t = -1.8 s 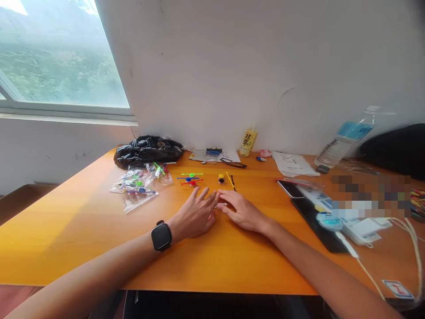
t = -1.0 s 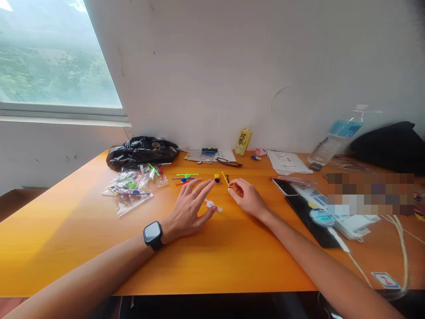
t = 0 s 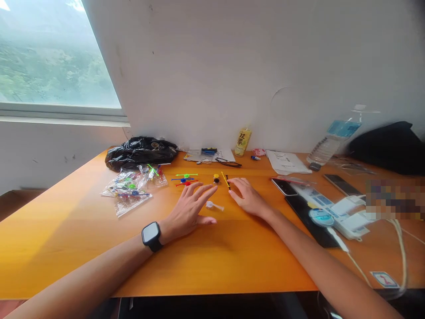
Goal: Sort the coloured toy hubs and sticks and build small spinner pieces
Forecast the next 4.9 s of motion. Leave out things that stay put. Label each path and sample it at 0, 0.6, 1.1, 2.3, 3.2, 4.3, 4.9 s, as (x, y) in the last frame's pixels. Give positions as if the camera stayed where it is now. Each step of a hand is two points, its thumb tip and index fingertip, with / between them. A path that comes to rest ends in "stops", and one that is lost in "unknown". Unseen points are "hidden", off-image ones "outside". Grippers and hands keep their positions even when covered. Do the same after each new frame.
left hand: (217, 217)/(219, 188) (217, 218)/(226, 193) (219, 220)/(225, 191) (212, 201)/(206, 175) (212, 205)/(206, 182) (214, 215)/(222, 197) (217, 232)/(228, 215)

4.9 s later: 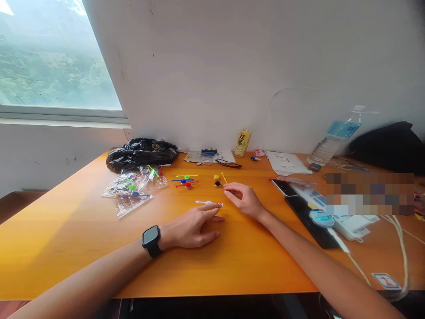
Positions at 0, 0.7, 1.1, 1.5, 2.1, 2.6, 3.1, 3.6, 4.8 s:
white toy spinner: (209, 203) (193, 186) stops
black toy hub: (217, 183) (217, 186) (215, 193) (214, 194) (212, 197) (208, 207) (206, 209) (209, 213) (209, 212)
black toy stick: (221, 185) (222, 188) (221, 195) (220, 196) (219, 199) (215, 208) (211, 207) (215, 209) (207, 211)
left hand: (217, 234)/(228, 217) (207, 210)/(210, 196) (209, 215)/(213, 199) (209, 215)/(215, 199) (207, 210)/(212, 199) (208, 212)/(213, 204) (211, 212)/(214, 207) (215, 222)/(219, 201) (213, 215)/(215, 217)
right hand: (225, 191)/(222, 191) (225, 193)/(223, 192) (227, 197)/(225, 198) (227, 199)/(224, 199) (225, 202)/(224, 202) (225, 211)/(223, 211) (220, 213)/(218, 209) (222, 206)/(219, 205) (216, 213)/(215, 207)

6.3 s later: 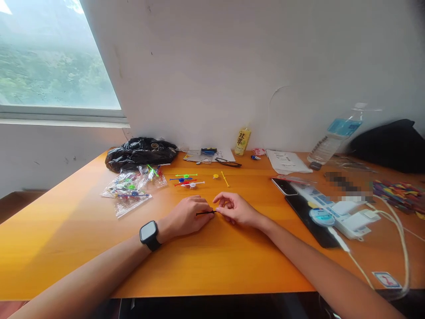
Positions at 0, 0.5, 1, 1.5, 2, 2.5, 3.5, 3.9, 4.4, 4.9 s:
left hand: (213, 214)/(212, 218) (213, 212)/(213, 218) (211, 213)/(209, 218) (211, 214)/(209, 219) (212, 211)/(211, 214) (204, 192)/(208, 192) (204, 194)/(208, 191) (210, 203)/(212, 200) (210, 209)/(211, 211) (211, 207)/(208, 211)
right hand: (215, 208)/(214, 203) (214, 209)/(212, 206) (213, 210)/(212, 206) (214, 210)/(212, 207) (214, 204)/(214, 204) (228, 183)/(229, 196) (223, 188)/(219, 196) (226, 185)/(225, 195) (222, 191)/(223, 199) (214, 209)/(214, 210)

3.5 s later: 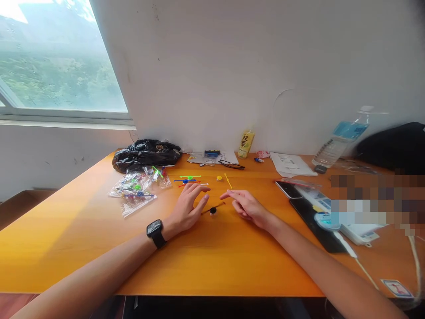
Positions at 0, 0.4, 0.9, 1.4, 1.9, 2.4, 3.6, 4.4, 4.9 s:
left hand: (208, 196)/(212, 193) (214, 205)/(216, 202) (213, 211)/(215, 212) (215, 209)/(211, 213) (214, 209)/(213, 207) (211, 205)/(213, 204) (207, 193)/(211, 192) stops
right hand: (227, 190)/(223, 198) (230, 187)/(229, 197) (226, 193)/(226, 201) (218, 210)/(218, 212) (224, 194)/(222, 199) (225, 193)/(222, 200) (234, 190)/(233, 188) (232, 193)/(228, 186) (238, 184)/(235, 181)

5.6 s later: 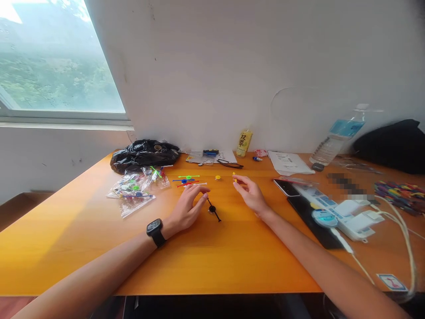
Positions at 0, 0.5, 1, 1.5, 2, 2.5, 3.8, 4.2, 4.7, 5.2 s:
yellow toy stick: (234, 177) (228, 186) (235, 178) (227, 181) (228, 177) (230, 183) (226, 175) (225, 179) (225, 179) (226, 182)
left hand: (208, 194)/(210, 194) (208, 194)/(211, 195) (208, 194)/(211, 195) (207, 194)/(211, 196) (208, 195)/(211, 197) (209, 195)/(212, 198) (209, 196)/(211, 200) stops
right hand: (237, 182)/(232, 176) (230, 185)/(228, 185) (237, 180)/(236, 189) (235, 185)/(231, 185) (236, 182)/(234, 181) (240, 181)/(236, 182) (237, 185)/(230, 181) (232, 188)/(227, 183) (230, 190)/(227, 183) (231, 189)/(230, 191)

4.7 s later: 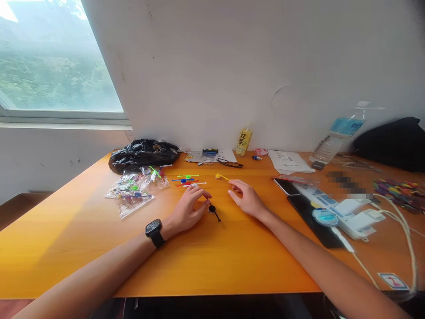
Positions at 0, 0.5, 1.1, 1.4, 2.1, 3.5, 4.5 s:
black toy hub: (212, 209) (212, 209) (212, 209) (212, 209) (201, 189) stops
black toy stick: (213, 210) (213, 210) (213, 210) (215, 213) (205, 190) (202, 183) (202, 183)
yellow toy stick: (224, 178) (226, 182) (228, 193) (231, 199) (230, 203) (222, 203) (220, 203)
yellow toy hub: (217, 176) (217, 180) (221, 193) (223, 202) (223, 206) (213, 208) (212, 208)
left hand: (209, 200)/(212, 201) (209, 201)/(212, 203) (209, 201)/(213, 202) (209, 211)/(220, 213) (204, 201)/(207, 202) (210, 210)/(215, 208) (210, 210)/(215, 209)
right hand: (230, 190)/(227, 183) (231, 189)/(230, 190) (233, 185)/(248, 196) (234, 183)/(249, 198) (230, 188)/(248, 198) (225, 192)/(237, 201) (223, 196)/(231, 203)

